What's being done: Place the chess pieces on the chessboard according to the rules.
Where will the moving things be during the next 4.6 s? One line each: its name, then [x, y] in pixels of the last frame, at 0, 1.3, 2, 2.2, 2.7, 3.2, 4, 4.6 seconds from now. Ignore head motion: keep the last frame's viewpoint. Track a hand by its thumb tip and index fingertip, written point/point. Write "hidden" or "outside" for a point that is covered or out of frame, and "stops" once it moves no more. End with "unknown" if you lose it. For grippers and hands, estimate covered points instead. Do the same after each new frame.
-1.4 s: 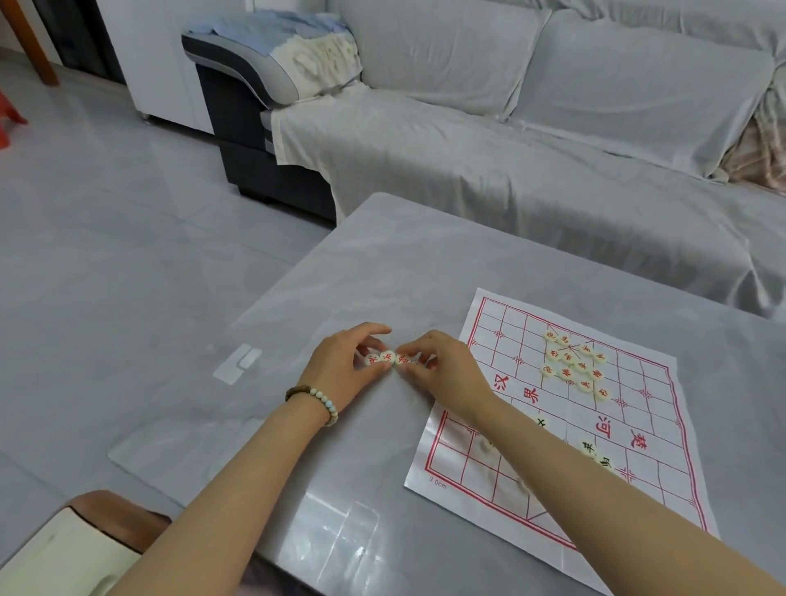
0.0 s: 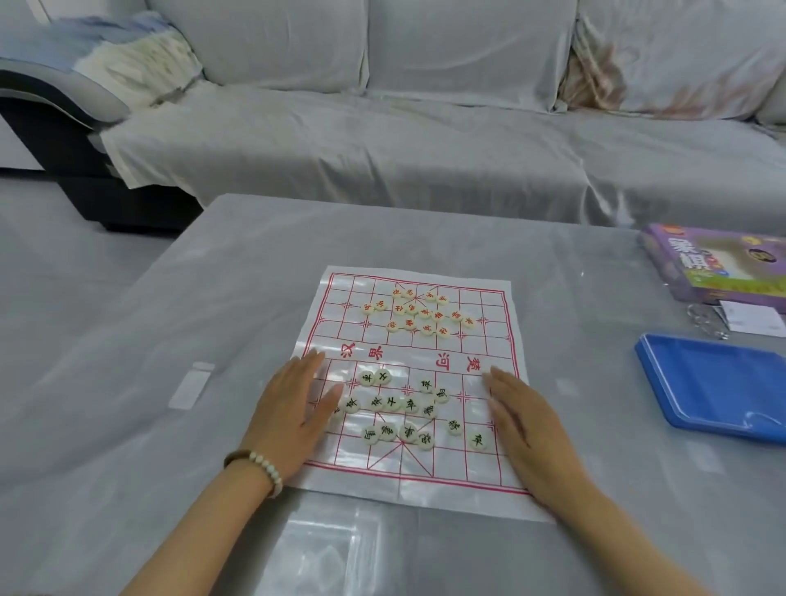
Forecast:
black soldier chess piece: hidden [447, 434] [538, 440] [538, 440] [534, 438] hidden hidden hidden
black soldier chess piece: hidden hidden [448, 436] [448, 436] [448, 436] [448, 436] [479, 429] [471, 435]
left hand: [343, 383]/[327, 347] [340, 473]/[317, 395] [460, 489]/[437, 407] [452, 477]/[428, 404] [451, 477]/[429, 407] [451, 476]/[431, 408] [430, 526]/[417, 422] [404, 498]/[390, 415]
right hand: [489, 401]/[482, 369] [406, 443]/[406, 423] [531, 446]/[531, 425] [534, 445]/[540, 427] [530, 443]/[533, 428] [478, 495]/[484, 465] [470, 426]/[470, 406] [463, 434]/[463, 418]

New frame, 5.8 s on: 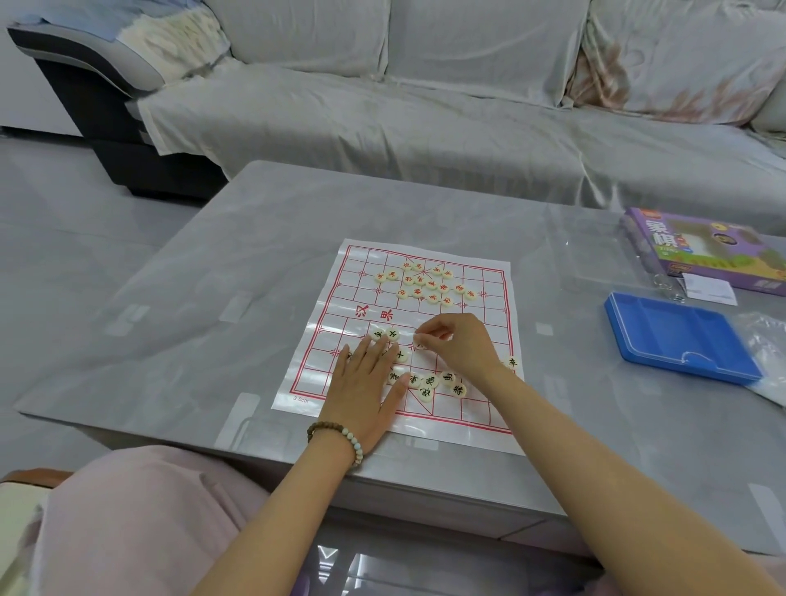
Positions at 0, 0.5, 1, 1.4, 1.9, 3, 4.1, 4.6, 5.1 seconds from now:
left hand: [409, 374]/[396, 332] [405, 373]/[395, 330] [402, 346]/[401, 320] [382, 365]/[375, 329] [358, 377]/[354, 336] [328, 381]/[321, 334] [267, 367]/[261, 342] stops
right hand: [413, 335]/[413, 333] [421, 334]/[424, 329] [413, 341]/[418, 333] [409, 343]/[413, 334] [382, 350]/[379, 335] [351, 338]/[350, 325] [289, 392]/[302, 376] [285, 393]/[297, 383] [284, 394]/[295, 383]

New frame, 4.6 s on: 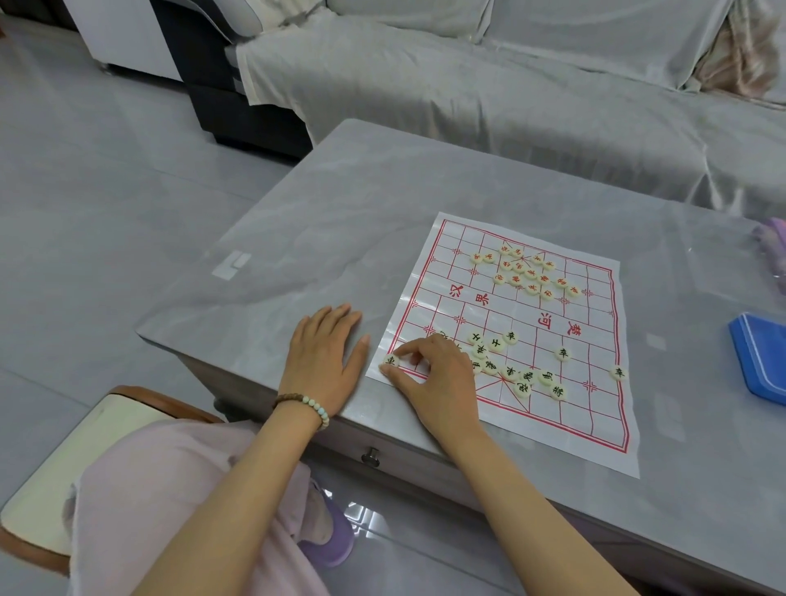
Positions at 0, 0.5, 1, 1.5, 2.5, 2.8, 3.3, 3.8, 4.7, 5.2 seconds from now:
black soldier chess piece: hidden hidden hidden hidden [456, 349] [456, 349] [459, 300] [448, 308] [434, 304] [413, 302]
left hand: [367, 336]/[355, 308] [364, 334]/[356, 307] [402, 333]/[408, 310] [400, 337]/[407, 315] [405, 337]/[407, 313] [411, 344]/[412, 315] [401, 309]/[400, 293] [398, 302]/[406, 289] stops
right hand: [382, 362]/[393, 354] [380, 363]/[391, 354] [429, 335]/[451, 329] [421, 328]/[428, 319] [438, 313]/[449, 307] [461, 330]/[465, 317] [450, 292]/[464, 289] [446, 311]/[445, 297] [433, 307]/[428, 295] [409, 303]/[416, 294]

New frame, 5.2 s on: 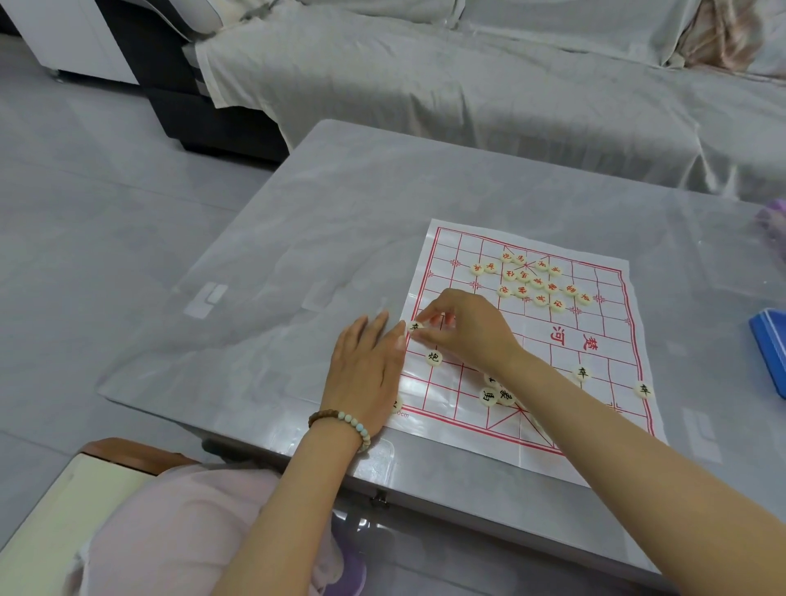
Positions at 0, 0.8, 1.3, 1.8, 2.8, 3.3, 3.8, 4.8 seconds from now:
black soldier chess piece: hidden hidden [485, 411] [485, 411] [466, 341] stops
left hand: [399, 336]/[403, 311] [508, 422]/[504, 364] [470, 418]/[455, 383] [485, 410]/[454, 381] [464, 336]/[455, 321] [473, 336]/[462, 320] [481, 335]/[466, 318] [561, 454]/[540, 384]
right hand: [410, 329]/[416, 317] [535, 401]/[527, 380] [525, 407]/[519, 387] [525, 409]/[522, 390] [523, 409]/[519, 381] [532, 411]/[507, 364] [530, 412]/[507, 364] [582, 428]/[580, 385]

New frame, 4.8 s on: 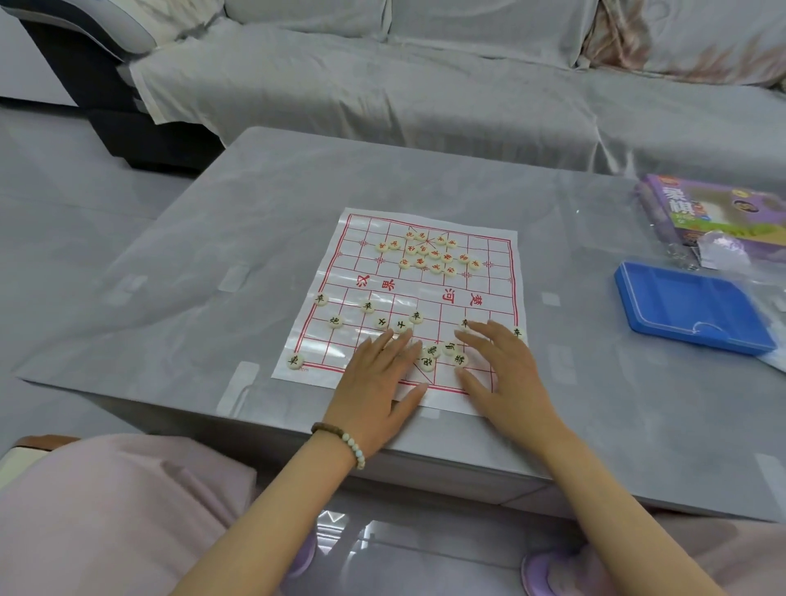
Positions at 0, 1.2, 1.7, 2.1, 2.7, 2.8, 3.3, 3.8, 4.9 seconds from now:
black cannon chess piece: [459, 360] [459, 361] [499, 358] [490, 351] stops
black general chess piece: [426, 364] [426, 364] [426, 364] [426, 364] [426, 364] [426, 364] [463, 361] [400, 378] [406, 382]
left hand: [427, 382]/[422, 333] [420, 376]/[420, 334] [442, 361]/[436, 329] [448, 365]/[439, 327] [447, 366]/[438, 326] [447, 365]/[437, 326] [375, 382]/[378, 350] [376, 392]/[385, 380] [374, 395]/[383, 376]
right hand: [457, 366]/[456, 331] [437, 365]/[446, 356] [485, 361]/[506, 352] [486, 352]/[498, 342] [490, 352]/[495, 342] [490, 351]/[496, 339] [458, 366]/[465, 356] [402, 382]/[405, 375] [416, 351]/[418, 336]

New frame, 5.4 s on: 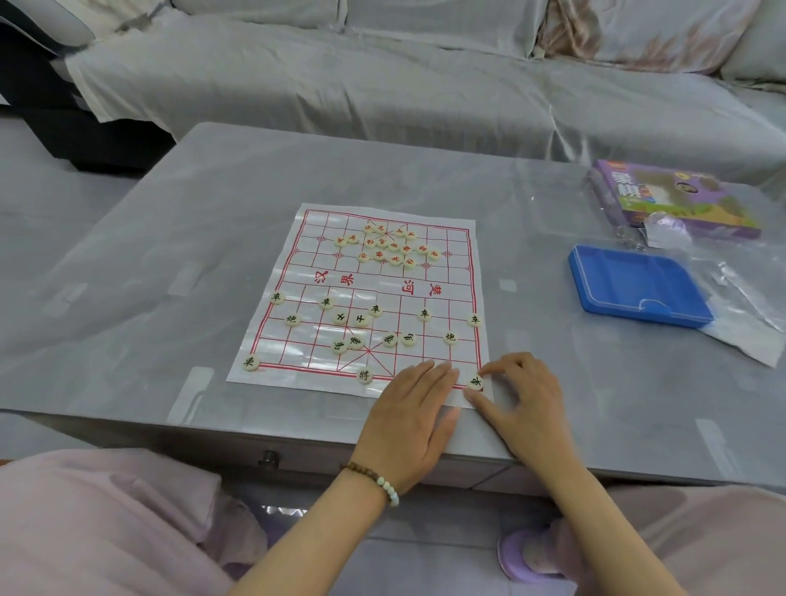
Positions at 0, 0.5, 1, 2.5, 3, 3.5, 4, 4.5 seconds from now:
black advisor chess piece: [360, 320] [360, 320] [360, 320] [360, 320] [360, 320] [360, 320] [368, 317] [399, 384]
left hand: [454, 401]/[452, 374] [453, 405]/[451, 380] [453, 405]/[449, 380] [326, 361]/[325, 332] [331, 369]/[329, 343] [330, 367]/[334, 342] [328, 366]/[334, 340] [348, 385]/[359, 366]
right hand: [465, 391]/[479, 373] [475, 390]/[472, 372] [474, 392]/[481, 377] [408, 340]/[406, 315] [390, 342]/[393, 322] [372, 336]/[372, 322] [362, 318]/[363, 305] [394, 393]/[396, 367]

